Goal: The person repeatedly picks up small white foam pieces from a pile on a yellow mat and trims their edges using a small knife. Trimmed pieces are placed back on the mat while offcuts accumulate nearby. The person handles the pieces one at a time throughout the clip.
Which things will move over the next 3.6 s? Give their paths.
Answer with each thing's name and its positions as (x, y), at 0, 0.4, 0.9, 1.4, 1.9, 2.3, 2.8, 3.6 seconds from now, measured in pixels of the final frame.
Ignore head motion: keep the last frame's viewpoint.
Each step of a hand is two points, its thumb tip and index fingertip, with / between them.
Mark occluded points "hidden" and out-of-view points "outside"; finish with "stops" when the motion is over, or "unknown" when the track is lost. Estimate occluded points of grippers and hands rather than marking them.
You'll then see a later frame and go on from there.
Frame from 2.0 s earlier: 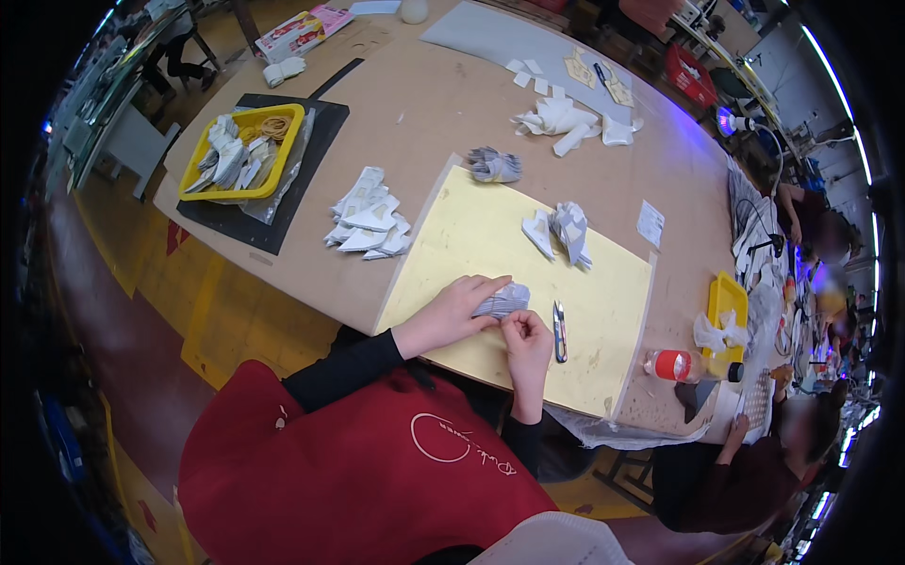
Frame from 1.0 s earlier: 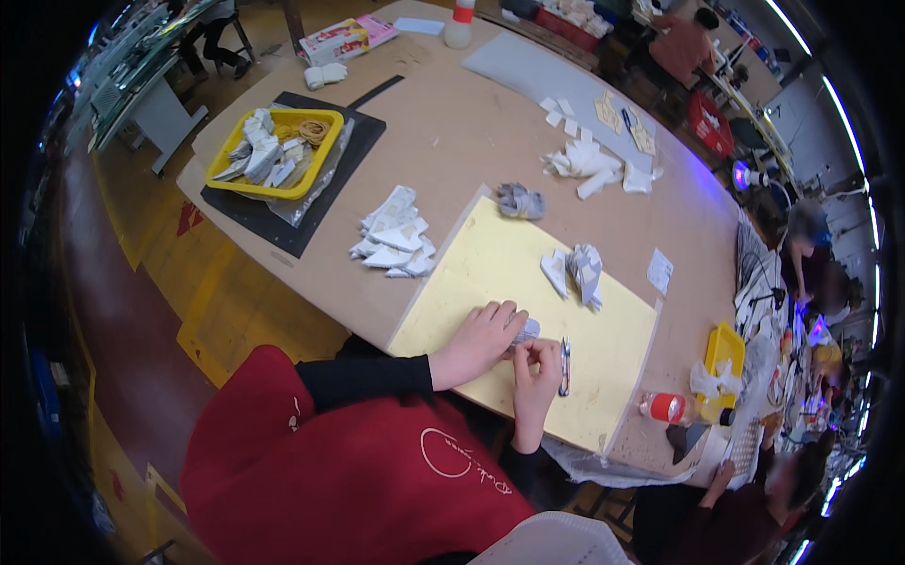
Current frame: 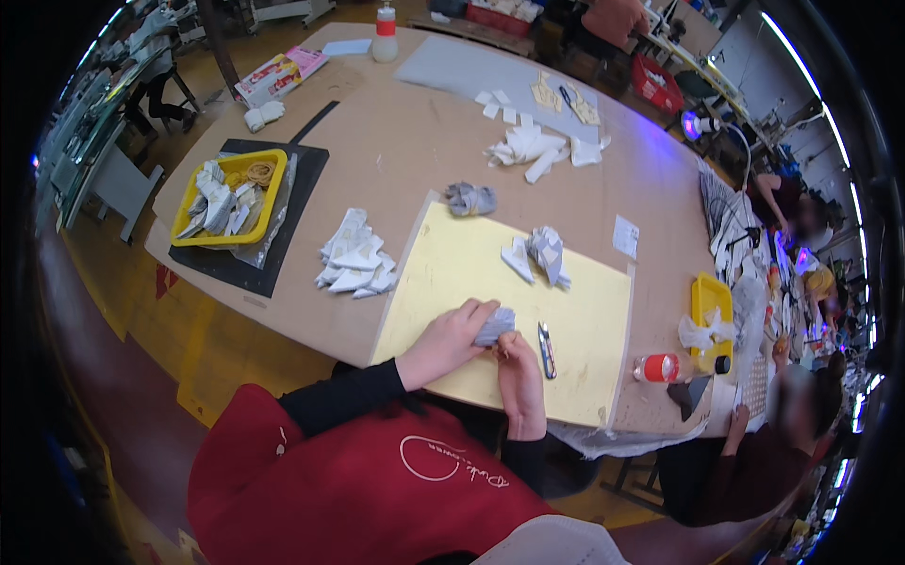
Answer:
stack of grey-white foam pieces: (495, 326) (493, 331) (473, 338) (448, 287) (466, 321) (472, 325) (471, 333) (440, 295)
tan rubber band: hidden hidden (519, 334) (505, 313) (494, 335) hidden hidden (463, 347)
left hand: (484, 346)/(494, 306) (477, 347)/(498, 309) (469, 362)/(491, 323) (433, 272)/(472, 277) (468, 353)/(484, 311) (463, 346)/(477, 302) (452, 346)/(470, 315) (434, 288)/(456, 285)
right hand: (505, 343)/(503, 345) (512, 343)/(521, 354) (561, 325)/(564, 347) (528, 338)/(522, 344) (496, 350)/(500, 338) (488, 340)/(495, 333) (480, 340)/(489, 343) (469, 366)/(479, 365)

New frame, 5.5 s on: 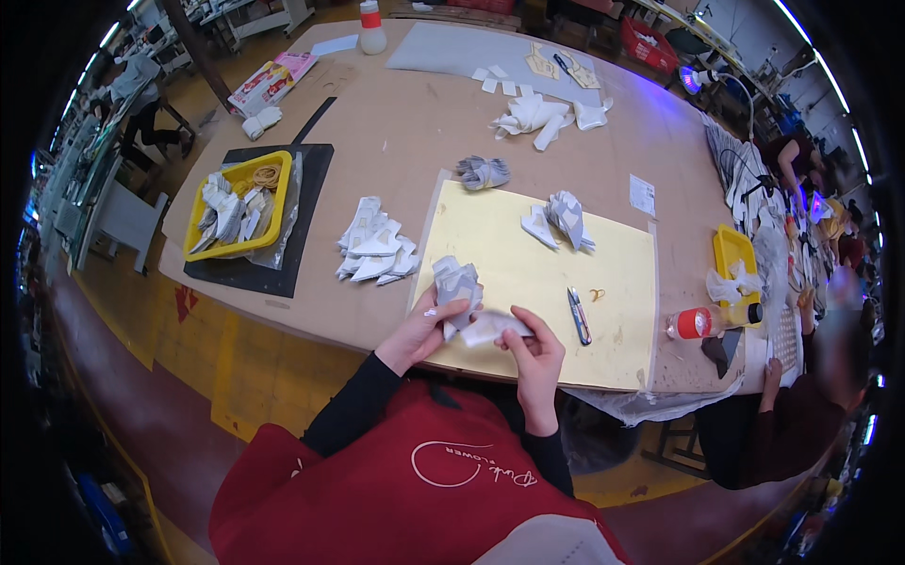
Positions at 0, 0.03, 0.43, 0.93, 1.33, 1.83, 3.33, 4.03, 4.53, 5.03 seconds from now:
stack of grey-white foam pieces: (455, 290) (459, 287) (468, 278) (474, 277) (486, 274) (512, 271) (490, 241) stops
small metal thread snips: (578, 316) (578, 316) (578, 316) (578, 316) (578, 316) (578, 316) (508, 317) (504, 316) (506, 314) (512, 319)
white foam piece: (491, 328) (492, 318) (501, 285) (498, 286) (501, 291) hidden (493, 284) (493, 281) (494, 280) (502, 276)
left hand: (456, 291)/(464, 275) (456, 290)/(467, 278) (460, 280)/(469, 258) (477, 293)/(469, 264) (495, 301)/(484, 261) (503, 305)/(511, 248) (482, 310)/(477, 291) (483, 315)/(485, 298) (485, 311)/(488, 295) (484, 308)/(488, 283)
right hand: (503, 337)/(505, 320) (507, 326)/(511, 309) (505, 310)/(514, 302) (494, 312)/(508, 298) (500, 311)/(518, 285) (507, 294)/(536, 257) (498, 324)/(501, 293) stops

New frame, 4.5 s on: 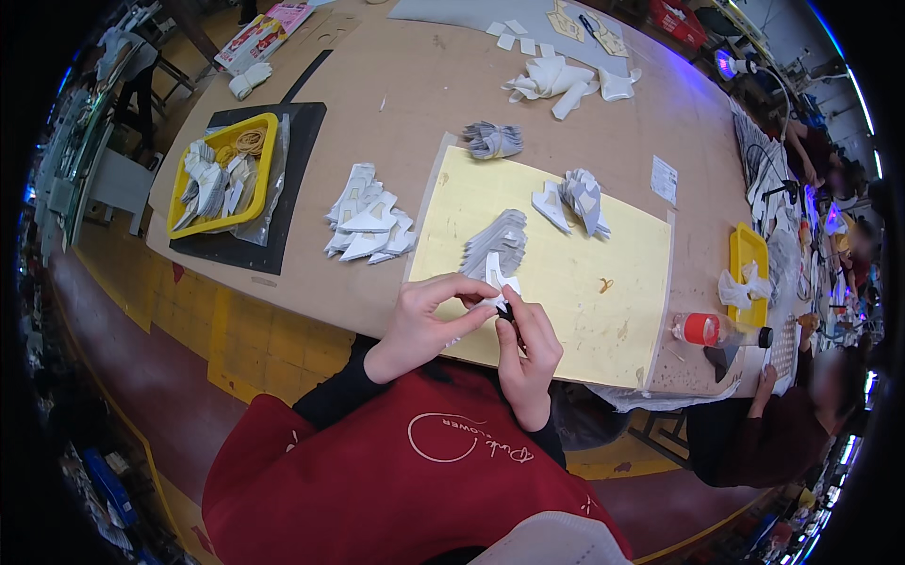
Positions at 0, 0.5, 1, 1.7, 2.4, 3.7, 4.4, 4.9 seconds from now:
white foam piece: (498, 282) (507, 278) (503, 276) (505, 274) (482, 257) (402, 235) stops
white foam piece: hidden hidden hidden hidden (489, 286) (502, 295) (506, 299) (514, 288)
left hand: (485, 311)/(489, 293) (484, 306)/(490, 278) (484, 306)/(489, 278) (486, 303)/(488, 273) (473, 276)/(466, 252) (482, 306)/(486, 301) (487, 314)/(491, 307) (489, 305)/(493, 301)
right hand: (501, 320)/(506, 288) (500, 318)/(508, 294) (498, 316)/(506, 293) (501, 311)/(504, 291) (464, 330)/(459, 307) (505, 319)/(505, 303) stops

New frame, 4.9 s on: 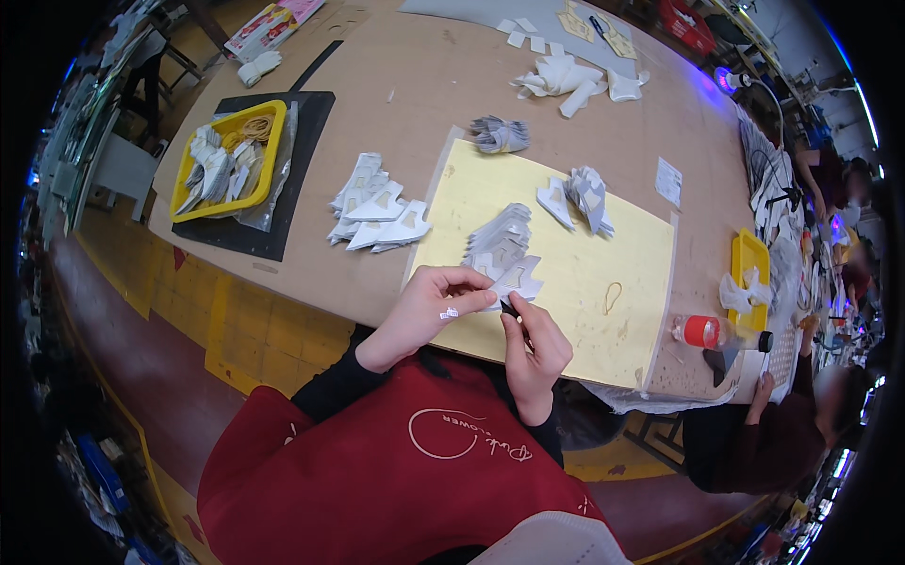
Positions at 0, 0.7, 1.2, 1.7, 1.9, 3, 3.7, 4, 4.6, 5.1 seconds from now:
white foam piece: (516, 281) (510, 279) (517, 279) (485, 264) (412, 216) (395, 220) stops
white foam piece: hidden hidden hidden (481, 284) (481, 284) (501, 281) (499, 273) (507, 271) (490, 269) (502, 273)
left hand: (491, 297)/(495, 293) (491, 299)/(490, 302) (494, 297)/(494, 291) (474, 271)/(468, 261) (398, 230)/(388, 215) (488, 305)/(487, 296) (481, 295)/(478, 284) (486, 291)/(484, 282) (470, 280)/(466, 270) (474, 287)/(488, 252)
right hand: (504, 316)/(513, 295) (501, 316)/(512, 293) (510, 312)/(512, 293) (466, 323)/(459, 296) (497, 324)/(501, 289) (500, 314)/(506, 287) (497, 308)/(504, 282) (497, 308)/(501, 288) (486, 305)/(478, 289) (455, 330)/(450, 295)

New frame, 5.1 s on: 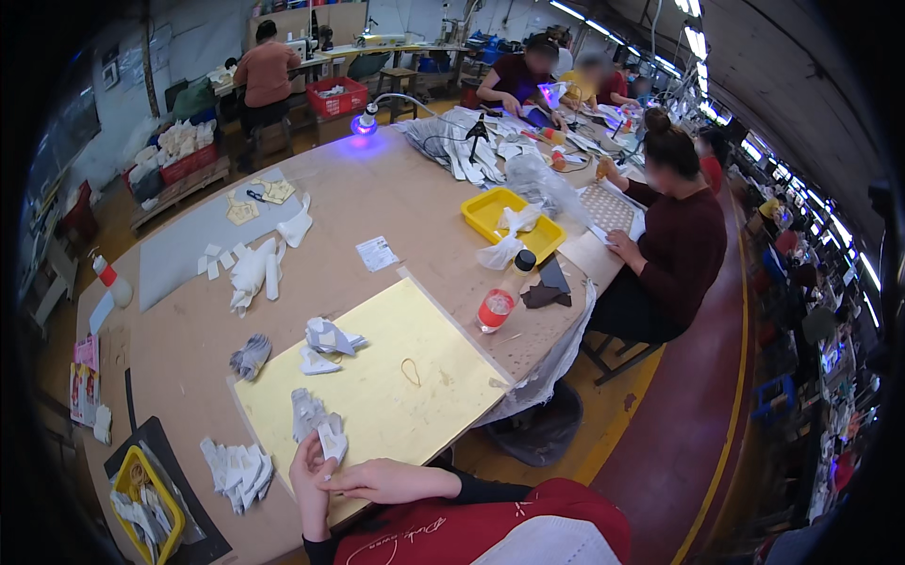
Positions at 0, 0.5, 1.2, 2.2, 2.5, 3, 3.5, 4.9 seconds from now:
small metal thread snips: hidden hidden (354, 463) (353, 451) (372, 451) (365, 469) (363, 457) (357, 454)
white foam piece: (332, 438) (326, 442) (314, 447) (248, 473) (241, 472) stops
left hand: (333, 461)/(318, 433) (343, 450)/(326, 420) (323, 447)/(304, 423) (248, 485)/(233, 469) (326, 432)/(312, 414) (327, 431)/(312, 412) (326, 436)/(311, 417) (339, 456)/(336, 451)
right hand: (346, 497)/(320, 482) (358, 469)/(353, 464) (340, 476)/(334, 471) (333, 456)/(330, 450) (345, 454)/(344, 450) (340, 464)/(334, 459) (340, 464)/(340, 458) (360, 460)/(340, 442)

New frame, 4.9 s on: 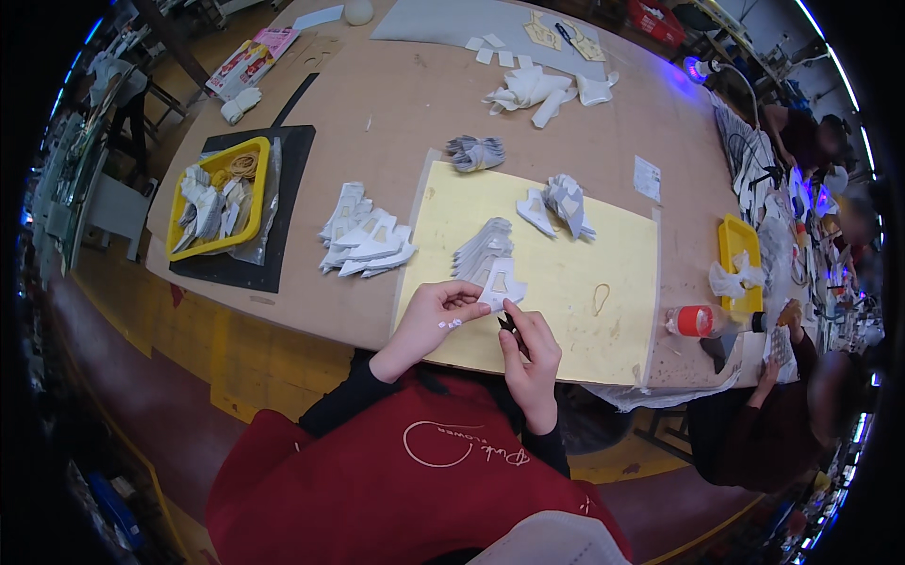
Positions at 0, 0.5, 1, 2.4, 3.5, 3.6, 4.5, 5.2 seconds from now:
small metal thread snips: (509, 325) (503, 321) (504, 322) (508, 322) (499, 327) (498, 329) (504, 342) (467, 346)
white foam piece: (501, 287) (492, 287) (491, 288) (384, 238) (384, 238) (384, 238) (384, 238) hidden
white foam piece: hidden hidden hidden (479, 284) (492, 294) (492, 295) (507, 294) (416, 240)
left hand: (487, 309)/(486, 301) (483, 315)/(479, 309) (481, 315)/(479, 308) (386, 254)/(375, 235) (481, 324)/(482, 313) (482, 325)/(482, 314) (485, 320)/(484, 309) (409, 264)/(398, 248)
right hand: (505, 331)/(507, 302) (499, 328)/(500, 300) (496, 327)/(500, 298) (496, 330)/(499, 302) (494, 334)/(496, 308) (494, 335)/(495, 310) (504, 332)/(504, 311) (465, 352)/(458, 320)

